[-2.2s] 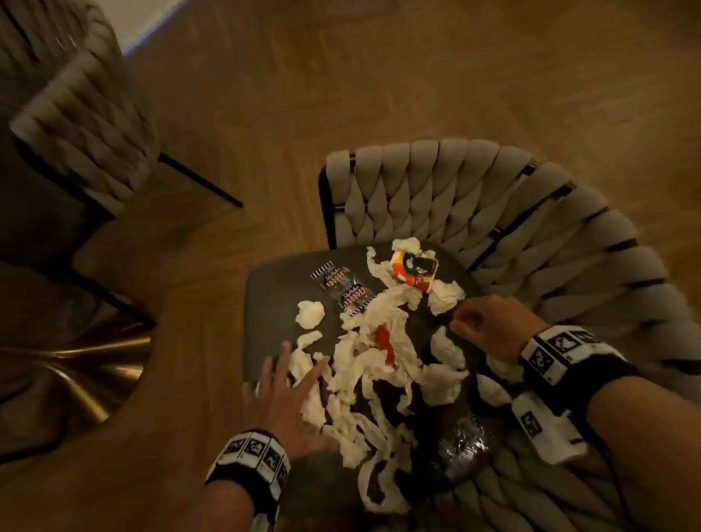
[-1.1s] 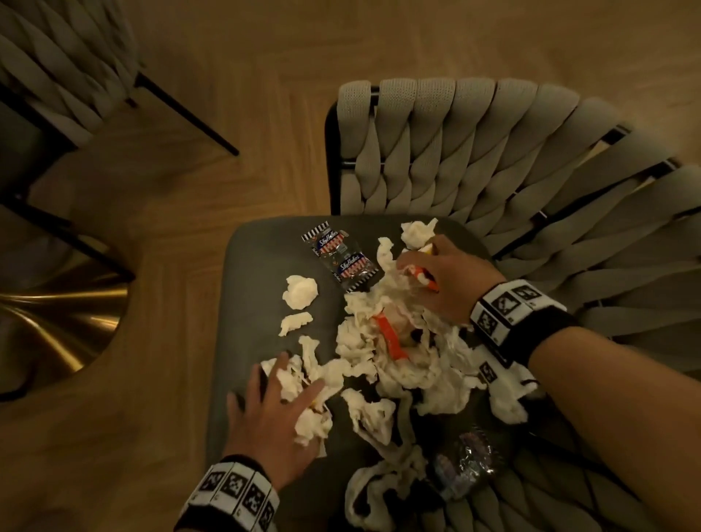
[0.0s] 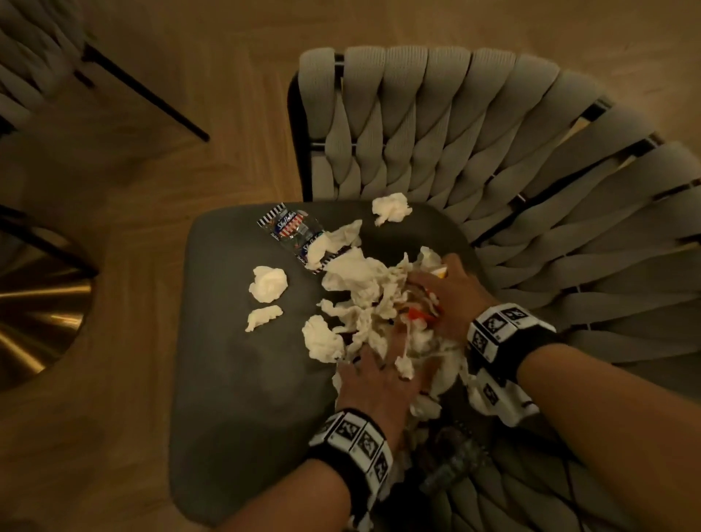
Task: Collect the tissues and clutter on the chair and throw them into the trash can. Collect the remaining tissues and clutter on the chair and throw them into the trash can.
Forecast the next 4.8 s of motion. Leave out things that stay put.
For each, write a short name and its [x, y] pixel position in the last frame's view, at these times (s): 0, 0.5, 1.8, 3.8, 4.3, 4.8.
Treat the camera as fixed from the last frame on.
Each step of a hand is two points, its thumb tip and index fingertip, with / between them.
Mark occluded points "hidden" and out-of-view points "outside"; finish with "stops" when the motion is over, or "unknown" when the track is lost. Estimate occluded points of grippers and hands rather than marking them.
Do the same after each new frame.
pile of crumpled white tissues: [378, 346] [393, 377] hidden outside hidden hidden
orange snack wrapper with tissue: [423, 304] [462, 291] hidden hidden hidden hidden
left hand: [401, 416]/[431, 350] [392, 432]/[400, 385] unknown
right hand: [415, 327]/[404, 277] [443, 313]/[440, 273] outside outside unknown

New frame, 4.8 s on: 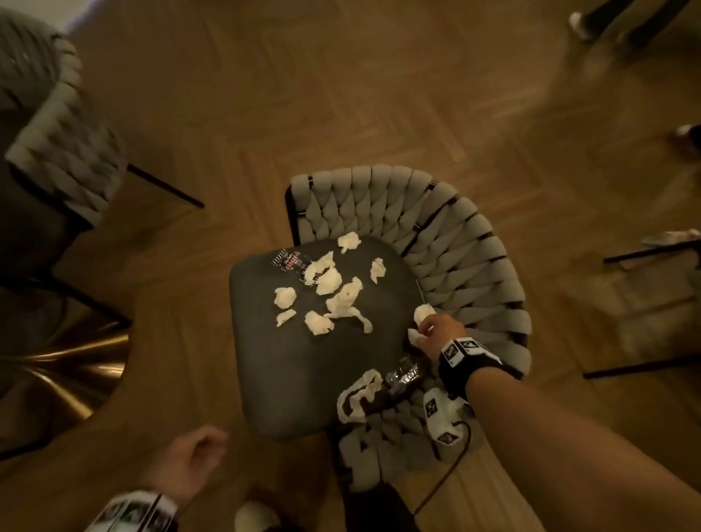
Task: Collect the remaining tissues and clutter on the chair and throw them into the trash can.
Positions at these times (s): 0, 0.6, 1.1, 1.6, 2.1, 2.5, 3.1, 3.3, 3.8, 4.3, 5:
white tissues with striped cracker wrapper: [320, 276] [332, 283] [363, 303] [317, 322] [319, 328] [353, 341] [356, 388] [365, 406] [345, 379] [186, 440] outside
clear plastic wrapper with tissue wads: [404, 374] [404, 374] [395, 378] [395, 343] [364, 280] [354, 251] [355, 273] [366, 286] [383, 308] [263, 396] outside
left hand: [211, 465]/[237, 446] [343, 285]/[328, 255] [353, 309]/[359, 289] [311, 327]/[308, 303] [316, 339]/[310, 314] [348, 354]/[348, 327] [347, 392]/[362, 362] [360, 407]/[380, 378] [345, 395]/[341, 368] [187, 468]/[163, 434] outside
right hand: [415, 338]/[418, 335] [415, 335]/[415, 316] [402, 383]/[397, 360] [397, 346]/[399, 337] [368, 287]/[362, 271] [361, 259]/[355, 248] [361, 280]/[354, 268] [372, 293]/[364, 282] [387, 318]/[381, 304] [278, 396]/[267, 382] outside

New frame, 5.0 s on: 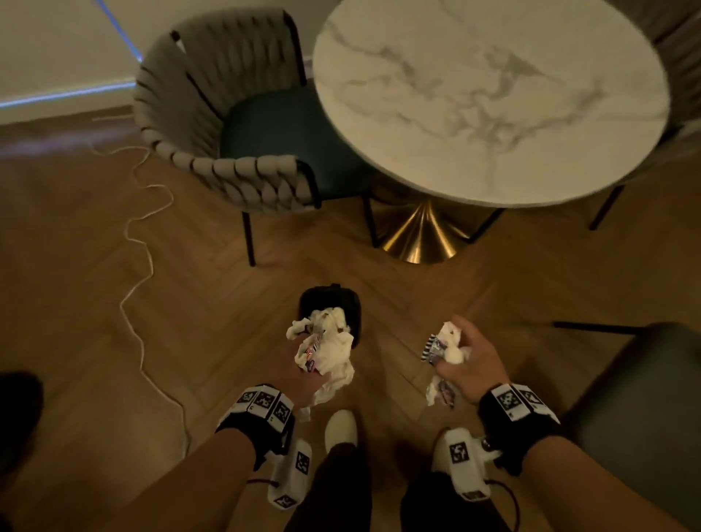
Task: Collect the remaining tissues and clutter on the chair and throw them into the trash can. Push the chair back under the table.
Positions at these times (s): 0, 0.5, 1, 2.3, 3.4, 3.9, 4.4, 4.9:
white tissues with striped cracker wrapper: [324, 349] [335, 313] stops
clear plastic wrapper with tissue wads: [445, 351] [399, 357] [405, 366] [310, 320] stops
gray woven-back chair: [641, 422] [641, 422] [641, 422] [641, 422] [641, 422] [641, 422] outside outside
left hand: [333, 370]/[314, 336] [335, 319]/[325, 302] [338, 327]/[330, 308] [306, 377]/[307, 375] outside outside outside outside
right hand: [431, 364]/[446, 318] [386, 359]/[387, 343] [392, 366]/[393, 352] [384, 376]/[385, 369] outside outside outside outside

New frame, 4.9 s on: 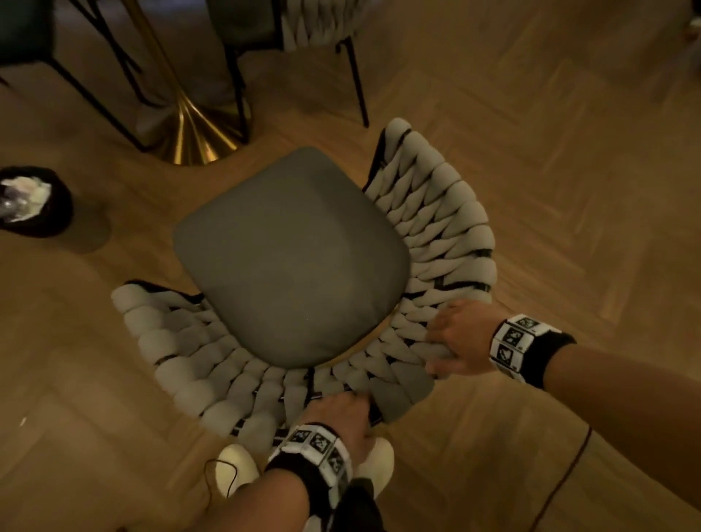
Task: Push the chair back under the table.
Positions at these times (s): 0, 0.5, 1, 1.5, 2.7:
gray woven-back chair: [312, 285] [261, 263] [236, 229] [203, 197] [198, 179]
left hand: [377, 430]/[365, 414] [146, 409]/[145, 372] [89, 316]/[61, 309] [36, 219]/[35, 217] outside/[2, 189]
right hand: [423, 370]/[425, 340] [212, 389]/[276, 355] [145, 297]/[211, 274] [92, 207]/[162, 199] [38, 179]/[112, 180]

